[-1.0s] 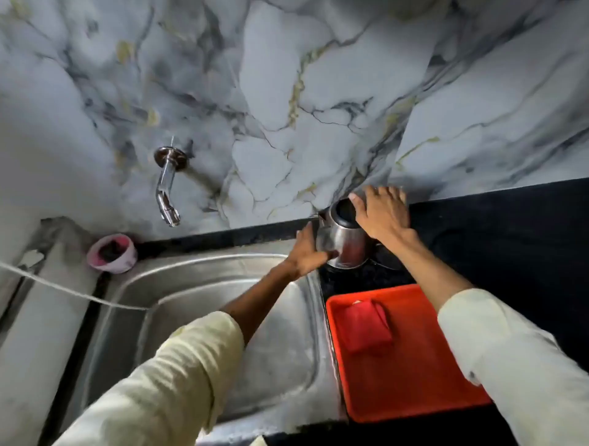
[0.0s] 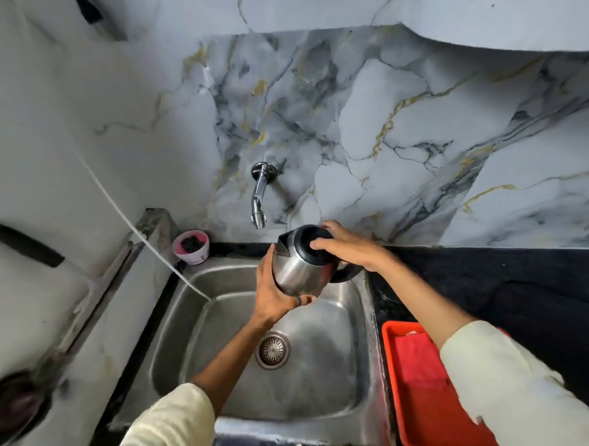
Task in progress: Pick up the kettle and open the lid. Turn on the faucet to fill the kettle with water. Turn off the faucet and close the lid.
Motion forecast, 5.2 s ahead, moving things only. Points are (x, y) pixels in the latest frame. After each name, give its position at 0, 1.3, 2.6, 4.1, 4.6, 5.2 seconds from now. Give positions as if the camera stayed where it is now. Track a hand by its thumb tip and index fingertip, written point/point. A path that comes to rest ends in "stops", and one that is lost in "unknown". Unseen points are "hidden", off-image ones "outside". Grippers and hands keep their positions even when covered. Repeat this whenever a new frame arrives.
steel electric kettle with black lid: (304, 263) (284, 272) (281, 279) (275, 263) (278, 264) (298, 282)
left hand: (316, 301)/(279, 244) (271, 211)/(259, 220) (250, 250)/(254, 219) (262, 223)/(257, 217) (275, 215)/(258, 217) (278, 286)/(279, 262)
right hand: (313, 244)/(318, 230) (291, 273)/(293, 248) (296, 285)/(302, 263) (294, 278)/(296, 260) (293, 270)/(298, 250) (342, 300)/(313, 257)

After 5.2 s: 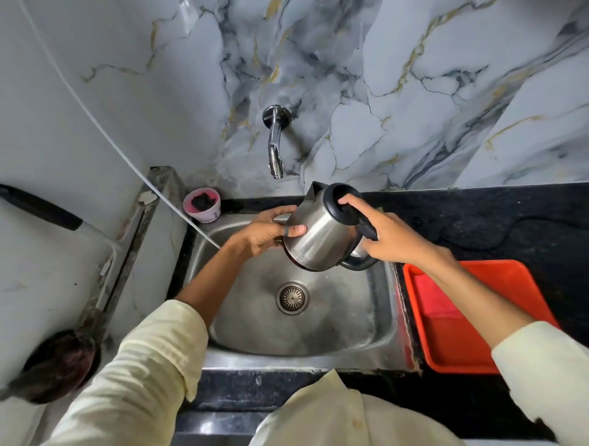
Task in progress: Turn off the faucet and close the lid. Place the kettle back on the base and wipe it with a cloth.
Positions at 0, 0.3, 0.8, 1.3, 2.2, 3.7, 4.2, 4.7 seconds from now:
steel electric kettle with black lid: (323, 229) (367, 210) (433, 212) (431, 206) stops
red cloth: (436, 296) (436, 296) (436, 296) (436, 296) (449, 277) (384, 228) (416, 201) (420, 180)
left hand: (305, 234)/(300, 212) (351, 217)/(323, 194) (382, 214)/(370, 181) (387, 223)/(381, 192) (401, 220)/(416, 179) (388, 227)/(393, 222) (408, 196)/(396, 217) (415, 183)/(425, 173)
right hand: (372, 243)/(341, 201) (417, 220)/(407, 170) (469, 200)/(452, 178) (467, 204)/(459, 165) (447, 286)/(456, 279) (453, 182)/(452, 168) (440, 176)/(431, 167) (466, 173)/(451, 169)

